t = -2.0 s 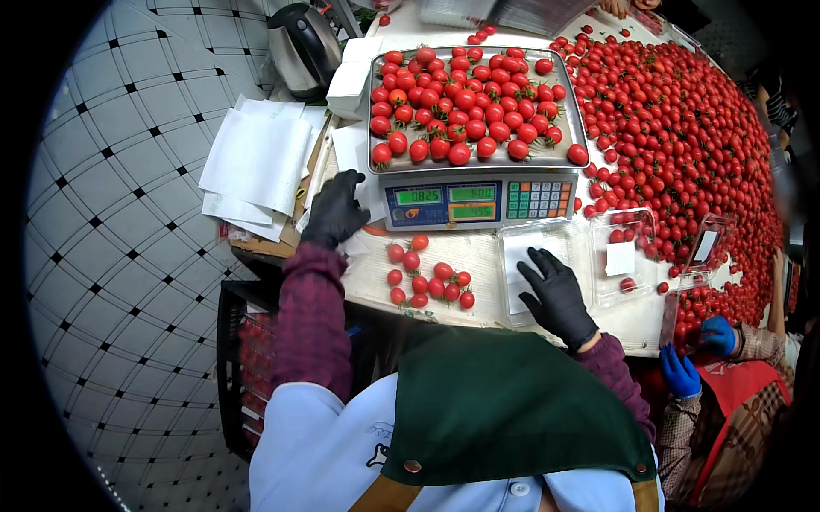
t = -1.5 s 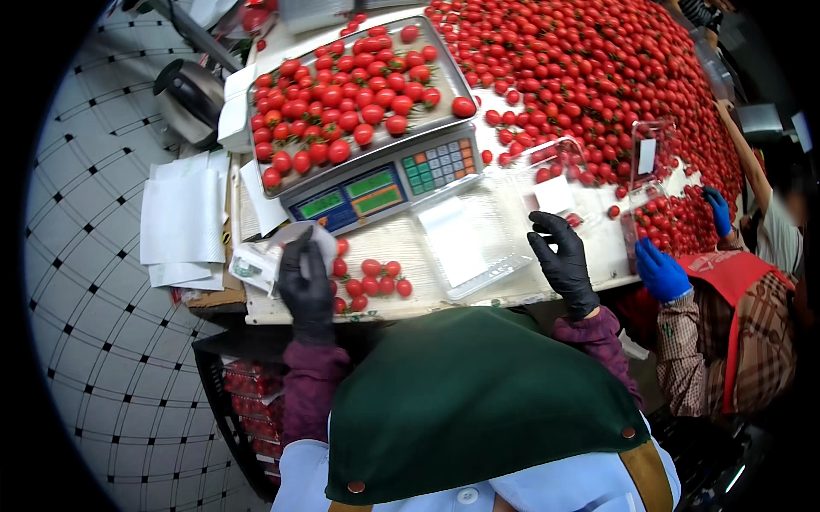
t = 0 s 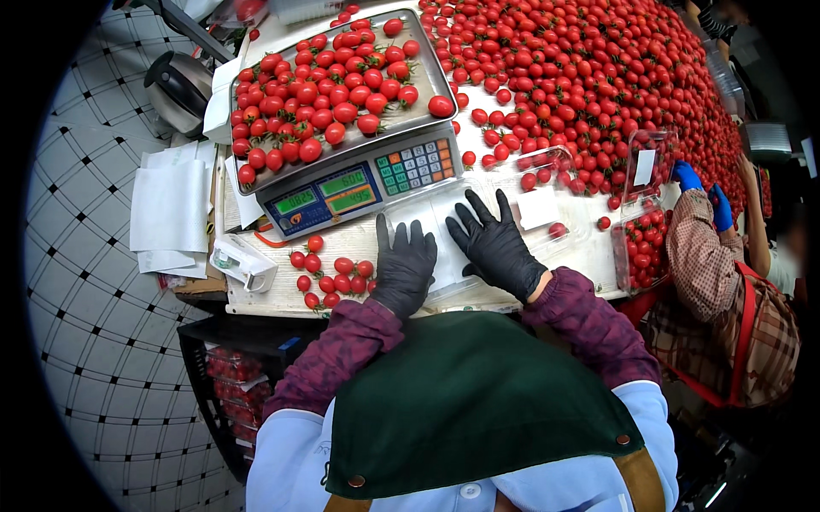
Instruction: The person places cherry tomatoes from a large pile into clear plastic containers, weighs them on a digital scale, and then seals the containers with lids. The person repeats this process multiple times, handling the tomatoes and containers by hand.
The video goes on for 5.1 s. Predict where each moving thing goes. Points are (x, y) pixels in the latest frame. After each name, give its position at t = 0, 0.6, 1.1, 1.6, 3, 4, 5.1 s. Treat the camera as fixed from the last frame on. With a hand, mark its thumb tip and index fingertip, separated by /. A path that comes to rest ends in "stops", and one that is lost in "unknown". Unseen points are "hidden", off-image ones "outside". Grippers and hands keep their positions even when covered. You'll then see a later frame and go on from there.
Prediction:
handful of cherry tomatoes: hidden (351, 115) (354, 117) (361, 113) (445, 243) (445, 243) hidden
handful of cherry tomatoes: hidden hidden hidden hidden (343, 84) (333, 110) (454, 229)
left hand: (426, 276)/(427, 236) (339, 155)/(299, 123) (367, 147)/(314, 98) (380, 136)/(351, 101) (438, 293)/(433, 248) (338, 159)/(291, 113) (452, 256)/(447, 214)
right hand: (468, 265)/(456, 221) (407, 128)/(403, 80) (380, 127)/(373, 83) (381, 69)/(372, 69) (474, 203)/(474, 179) (392, 120)/(370, 67) (475, 246)/(449, 208)

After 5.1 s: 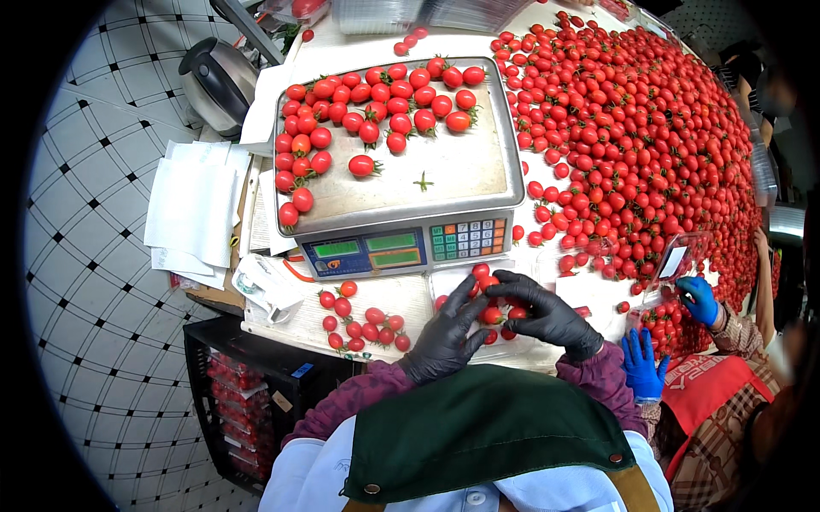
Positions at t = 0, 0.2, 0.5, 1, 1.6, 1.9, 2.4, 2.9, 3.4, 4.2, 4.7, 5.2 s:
handful of cherry tomatoes: (495, 311) (490, 313) (475, 305) (475, 305) (475, 305) (475, 305) hidden hidden hidden hidden hidden hidden
handful of cherry tomatoes: (416, 109) (416, 109) (416, 109) (399, 141) (415, 157) (416, 154) (493, 275) (480, 297) (480, 297) hidden hidden hidden
handful of cherry tomatoes: hidden hidden hidden hidden hidden hidden hidden hidden (325, 156) (351, 151) (367, 153) (410, 175)
left hand: (484, 328)/(489, 292) (470, 328)/(480, 291) (395, 130)/(370, 85) (404, 188)/(393, 133) (418, 192)/(382, 116) (428, 182)/(398, 120) (486, 297)/(490, 238) (446, 288)/(454, 261) (392, 275)/(394, 260) (352, 208)/(308, 142) (378, 188)/(353, 127) (412, 199)/(391, 143)
right hand: (509, 326)/(492, 287) (510, 327)/(483, 299) (490, 314)/(458, 298) (418, 153)/(408, 106) (444, 180)/(424, 114) (425, 173)/(406, 124) (512, 282)/(501, 235) (521, 317)/(528, 289) (523, 231)/(532, 219) (426, 171)/(424, 106) (391, 190)/(370, 129) (423, 207)/(403, 150)

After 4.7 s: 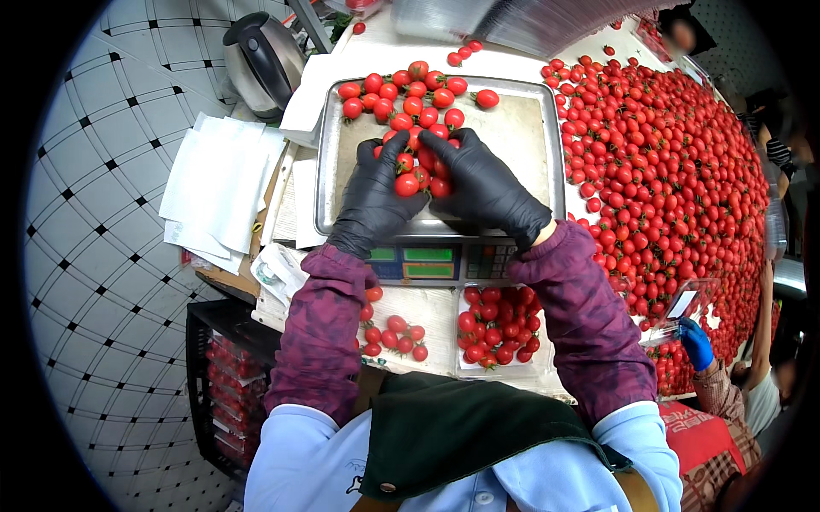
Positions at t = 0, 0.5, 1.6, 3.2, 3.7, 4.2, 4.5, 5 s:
handful of cherry tomatoes: (418, 161) (467, 193) (485, 324) hidden hidden hidden hidden hidden
handful of cherry tomatoes: (404, 92) (404, 92) (412, 110) (480, 324) (495, 324) (495, 324) hidden hidden
single cherry tomato: hidden hidden hidden (483, 113) (491, 134) (565, 266) (609, 307) (640, 354)
small bunch of cherry tomatoes: hidden hidden hidden (460, 88) (460, 88) (460, 88) (449, 94) (468, 190)
left hand: (421, 197)/(406, 132) (460, 215)/(452, 157) (377, 144)/(350, 87) (460, 216)/(468, 195) (492, 143)/(491, 117) (509, 187)/(517, 132) (450, 100)/(450, 74) (470, 189)/(480, 170)
right hand: (436, 202)/(426, 137) (478, 228)/(464, 166) (486, 161)/(493, 87) (511, 345)/(502, 319) (516, 325)/(516, 295) (578, 267)/(557, 246) (622, 318)/(615, 290) (641, 364)/(647, 344)

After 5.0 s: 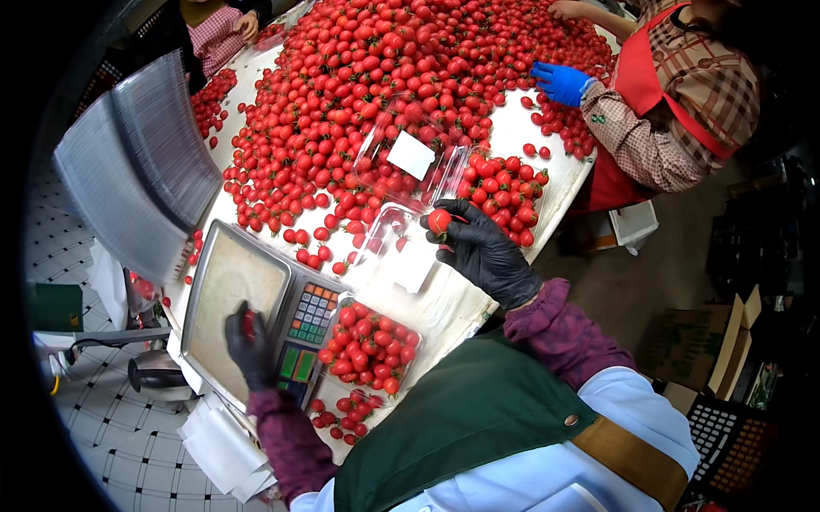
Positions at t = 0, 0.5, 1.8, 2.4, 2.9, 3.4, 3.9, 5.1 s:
clear plastic clamshell container: (369, 348) (369, 348) (369, 348) (369, 348) (369, 348) (378, 352) (247, 345) (232, 339)
single cherry tomato: (439, 221) (441, 262) (529, 268) (621, 242) hidden hidden hidden hidden
small bunch of cherry tomatoes: (250, 324) (347, 350) hidden hidden hidden hidden hidden hidden
left hand: (255, 318)/(245, 306) (383, 367)/(355, 346) (318, 319)/(310, 304) (354, 342)/(337, 315) (327, 384)/(310, 377) (358, 384)/(352, 382) (229, 379)/(229, 372) (335, 396)/(321, 394)
right hand: (454, 223)/(440, 205) (454, 259)/(436, 247) (537, 274)/(530, 258) (623, 253)/(619, 245) (492, 294)/(479, 298) (438, 308)/(425, 304) (303, 272)/(297, 281) (365, 401)/(359, 389)

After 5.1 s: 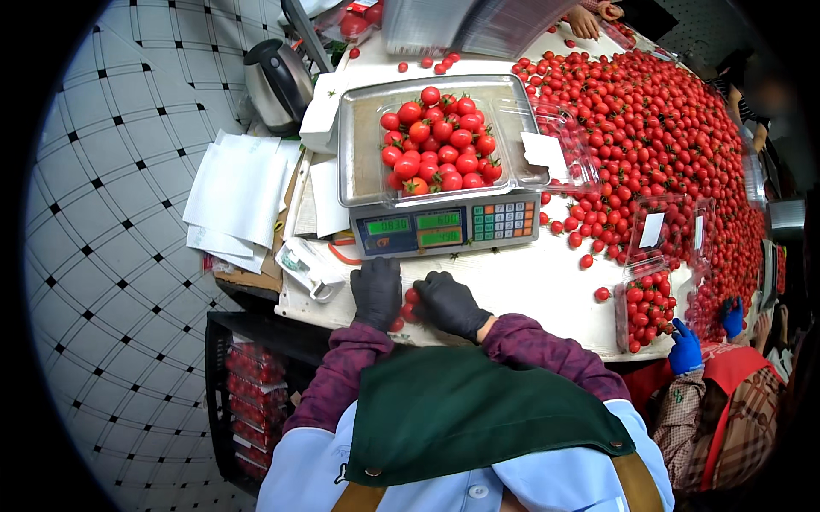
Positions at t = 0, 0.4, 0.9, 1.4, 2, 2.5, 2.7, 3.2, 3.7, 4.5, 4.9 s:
clear plastic clamshell container: (442, 145) (442, 145) (442, 145) (442, 145) (459, 136) stops
single cherry tomato: (413, 296) (423, 274) (498, 223) hidden hidden hidden hidden hidden hidden hidden hidden
left hand: (397, 275)/(392, 261) (396, 168)/(398, 137) (327, 196)/(324, 181) (336, 175)/(338, 165) (384, 151)/(384, 140) (427, 148)/(427, 113) (433, 143)/(431, 113) (420, 132)/(414, 109) (367, 278)/(365, 270) (403, 97)/(391, 99) (395, 64)/(403, 74)
right hand: (417, 307)/(423, 295) (431, 286)/(424, 263) (497, 213)/(493, 191) (506, 244)/(496, 235) (518, 61)/(512, 59) (496, 98)/(498, 80) (480, 142)/(481, 119) (519, 163)/(516, 132) (624, 171)/(637, 155) (567, 202)/(566, 186) (513, 153)/(508, 146)

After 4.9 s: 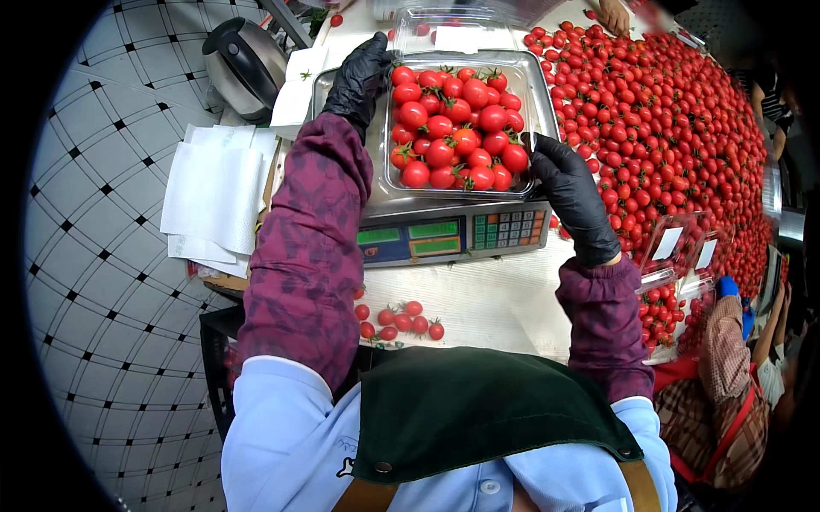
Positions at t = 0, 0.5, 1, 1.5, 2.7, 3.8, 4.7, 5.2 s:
clear plastic clamshell container: (457, 128) (441, 139) (439, 135) (437, 125) (447, 119) (447, 119) (449, 128) (437, 91)
left hand: (380, 36)/(391, 46) (374, 70)/(375, 59) (307, 27)/(355, 22) (332, 76)/(371, 69) (319, 308)/(335, 297) (328, 293)/(336, 287) (432, 136)/(425, 66) (414, 97)/(437, 53)
right hand: (526, 154)/(519, 141) (403, 136)/(382, 101) (498, 131)/(490, 93) (497, 165)/(494, 128) (316, 293)/(315, 276) (436, 378)/(439, 377) (465, 274)/(465, 276) (455, 159)/(457, 168)

